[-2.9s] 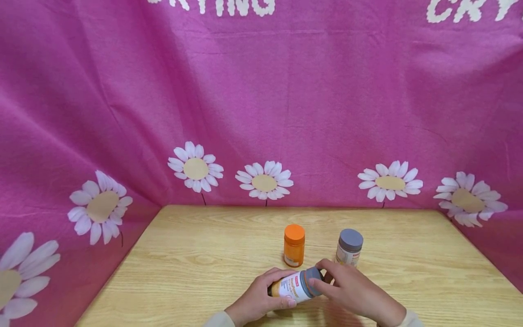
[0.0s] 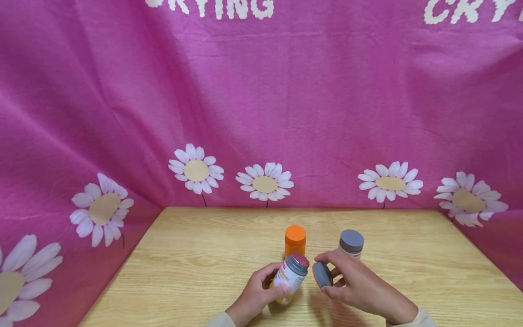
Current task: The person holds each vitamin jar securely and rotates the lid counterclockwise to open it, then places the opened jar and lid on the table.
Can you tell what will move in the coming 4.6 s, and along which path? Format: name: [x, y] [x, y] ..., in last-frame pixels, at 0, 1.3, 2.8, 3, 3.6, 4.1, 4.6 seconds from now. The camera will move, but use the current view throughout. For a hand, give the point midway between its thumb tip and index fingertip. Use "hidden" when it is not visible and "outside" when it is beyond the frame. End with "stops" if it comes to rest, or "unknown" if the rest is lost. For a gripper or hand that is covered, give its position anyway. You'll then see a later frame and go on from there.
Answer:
vitamin jar with white and yellow label: [288, 280] [255, 251] [249, 244] stops
grey jar lid with orange inside: [323, 275] [330, 282] [348, 302] stops
left hand: [291, 270] [260, 243] [253, 239] [253, 239] [253, 238] [252, 236] [247, 224]
right hand: [319, 271] [325, 279] [349, 305] [346, 304] [345, 305] [347, 305] [350, 303]

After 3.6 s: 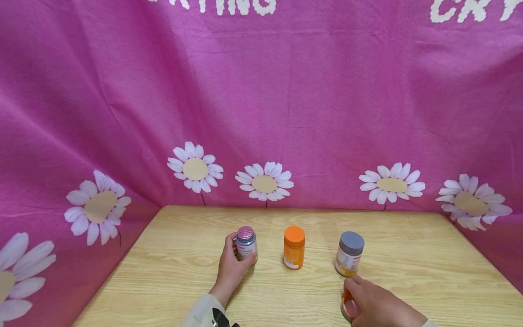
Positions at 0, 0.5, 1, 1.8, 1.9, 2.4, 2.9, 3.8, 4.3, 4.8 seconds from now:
grey jar lid with orange inside: [348, 305] [348, 304] [350, 305] [355, 315] stops
orange vitamin jar with orange lid: [294, 248] [294, 248] [294, 248] [294, 248] [294, 248] [294, 248] [294, 248] [295, 253] [295, 272] [298, 279]
left hand: [251, 239] [251, 236] [246, 224] [279, 229] [285, 230] [293, 233] [293, 240] [297, 249] [296, 266] [299, 275]
right hand: [345, 309] [346, 308] [349, 307] [334, 289] [331, 286] [322, 275] [311, 264] [310, 261] [307, 262] [303, 265]

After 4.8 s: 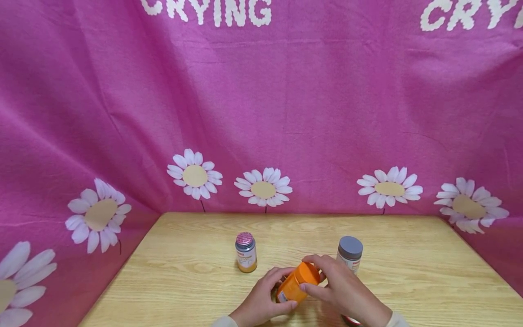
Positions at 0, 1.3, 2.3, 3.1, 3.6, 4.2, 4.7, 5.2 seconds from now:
right hand: [302, 269] [307, 277] [307, 281] [313, 275] [307, 276] [311, 268] [312, 275] [316, 281]

